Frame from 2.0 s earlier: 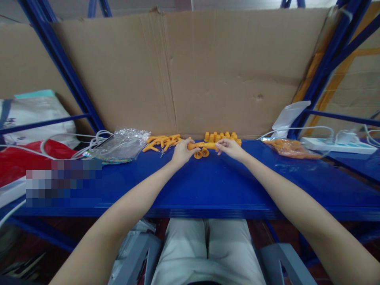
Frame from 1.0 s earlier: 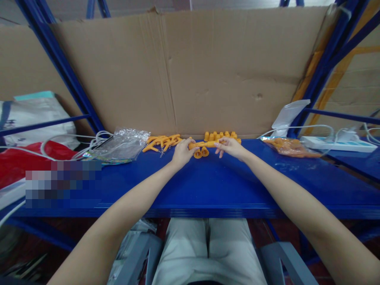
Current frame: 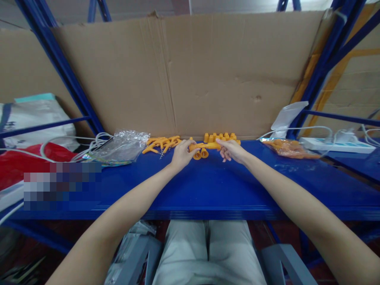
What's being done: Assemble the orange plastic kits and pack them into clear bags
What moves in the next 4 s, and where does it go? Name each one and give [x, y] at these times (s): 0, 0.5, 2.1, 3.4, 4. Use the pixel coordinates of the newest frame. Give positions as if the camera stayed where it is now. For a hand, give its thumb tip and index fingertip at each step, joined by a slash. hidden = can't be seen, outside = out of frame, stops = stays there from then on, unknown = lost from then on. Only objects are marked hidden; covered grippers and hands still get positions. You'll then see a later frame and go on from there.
left hand: [197, 148]/[196, 146] [197, 149]/[195, 146] [204, 154]/[202, 148] [204, 154]/[202, 149] [204, 152]/[199, 148]

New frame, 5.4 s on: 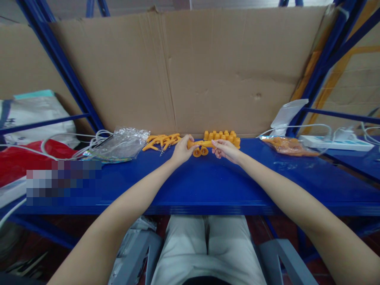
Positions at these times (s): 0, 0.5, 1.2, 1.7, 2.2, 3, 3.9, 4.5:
orange plastic corkscrew with sleeve: [204, 143] [211, 137] [210, 148] stops
orange T-handle with metal screw: hidden hidden hidden hidden hidden [164, 144] [180, 154] hidden
left hand: [197, 145]/[192, 143] [197, 150]/[199, 144] [196, 152]/[201, 150] [196, 152]/[201, 149] [200, 154]/[203, 149] [167, 146]/[169, 143] [180, 154]/[182, 155] [190, 153]/[194, 148]
right hand: [208, 140]/[213, 145] [209, 142]/[212, 136] [210, 153]/[207, 147] [210, 155]/[207, 146] [210, 156]/[207, 146] [210, 157]/[209, 144] [212, 156]/[210, 144] [213, 153]/[209, 144]

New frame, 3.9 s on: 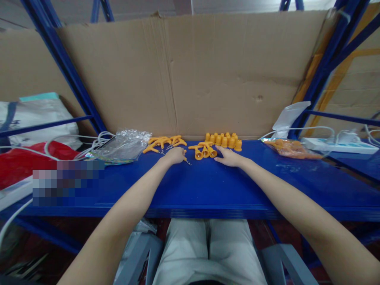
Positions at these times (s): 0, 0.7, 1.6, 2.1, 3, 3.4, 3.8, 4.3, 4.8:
orange T-handle with metal screw: [182, 156] hidden hidden hidden [180, 156] [179, 148] [181, 146] [185, 148] [187, 151]
left hand: [182, 156]/[184, 157] [191, 155]/[195, 150] [191, 154]/[196, 150] [191, 154]/[197, 147] [174, 155]/[181, 155] [176, 151]/[181, 150] [183, 151]/[183, 148] [186, 151]/[187, 149] [188, 153]/[189, 154]
right hand: [214, 158]/[212, 145] [215, 155]/[211, 146] [213, 155]/[208, 148] [215, 152]/[207, 147] [215, 155]/[209, 149] [215, 156]/[208, 149] [215, 156]/[209, 150] [214, 156]/[209, 148] [212, 154]/[204, 148]

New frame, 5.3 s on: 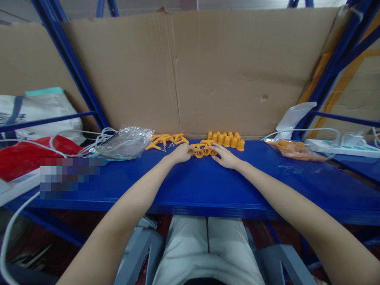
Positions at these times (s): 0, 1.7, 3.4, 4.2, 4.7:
orange T-handle with metal screw: [191, 150] [184, 147] [183, 142] [188, 146] [191, 146]
orange plastic bell-shaped sleeve: [240, 145] hidden hidden [223, 149] [220, 147]
left hand: [193, 153]/[194, 154] [187, 152]/[187, 146] [181, 144]/[185, 141] [192, 148]/[191, 144] [192, 148]/[195, 143]
right hand: [212, 156]/[206, 147] [229, 142]/[226, 128] unknown

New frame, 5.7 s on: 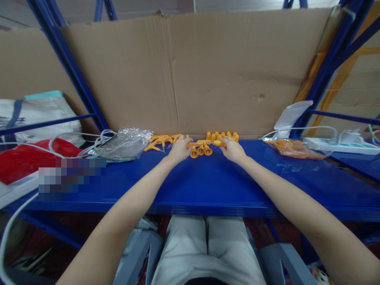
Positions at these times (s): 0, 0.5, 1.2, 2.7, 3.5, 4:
orange plastic bell-shaped sleeve: [219, 143] [210, 145] stops
left hand: [190, 147]/[193, 141] [194, 148]/[198, 142] [193, 147]/[196, 143] [195, 147]/[196, 142] [197, 145]/[196, 143] [198, 146]/[196, 143]
right hand: [220, 146]/[217, 138] [216, 148]/[208, 138] [215, 147]/[211, 138] [213, 143]/[212, 141] stops

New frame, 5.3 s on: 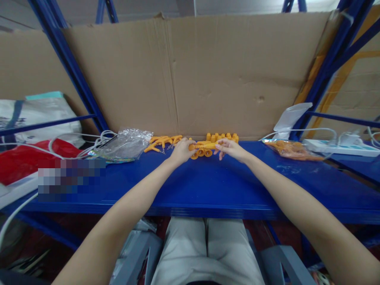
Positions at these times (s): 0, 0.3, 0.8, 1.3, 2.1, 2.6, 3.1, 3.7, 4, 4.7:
orange T-handle with metal screw: [192, 146] [193, 146] [193, 147] [191, 146] [182, 136] [191, 144] stops
orange plastic bell-shaped sleeve: [210, 146] [211, 146] [210, 147] [208, 145] [179, 148] [187, 154] stops
orange T-handle with metal screw: hidden hidden hidden hidden hidden [175, 139] [178, 140] [179, 140] [180, 133] [188, 124]
left hand: [194, 149]/[196, 145] [194, 149]/[197, 145] [195, 149]/[197, 145] [193, 148]/[194, 144] [178, 140]/[184, 142] [186, 146]/[193, 149] [174, 143]/[180, 143] [177, 146]/[179, 146] [180, 137]/[180, 135] [186, 127]/[189, 121]
right hand: [212, 146]/[213, 145] [213, 138]/[214, 150] [212, 142]/[214, 150] [219, 138]/[216, 149] [220, 149]/[222, 156] [220, 150]/[222, 156] stops

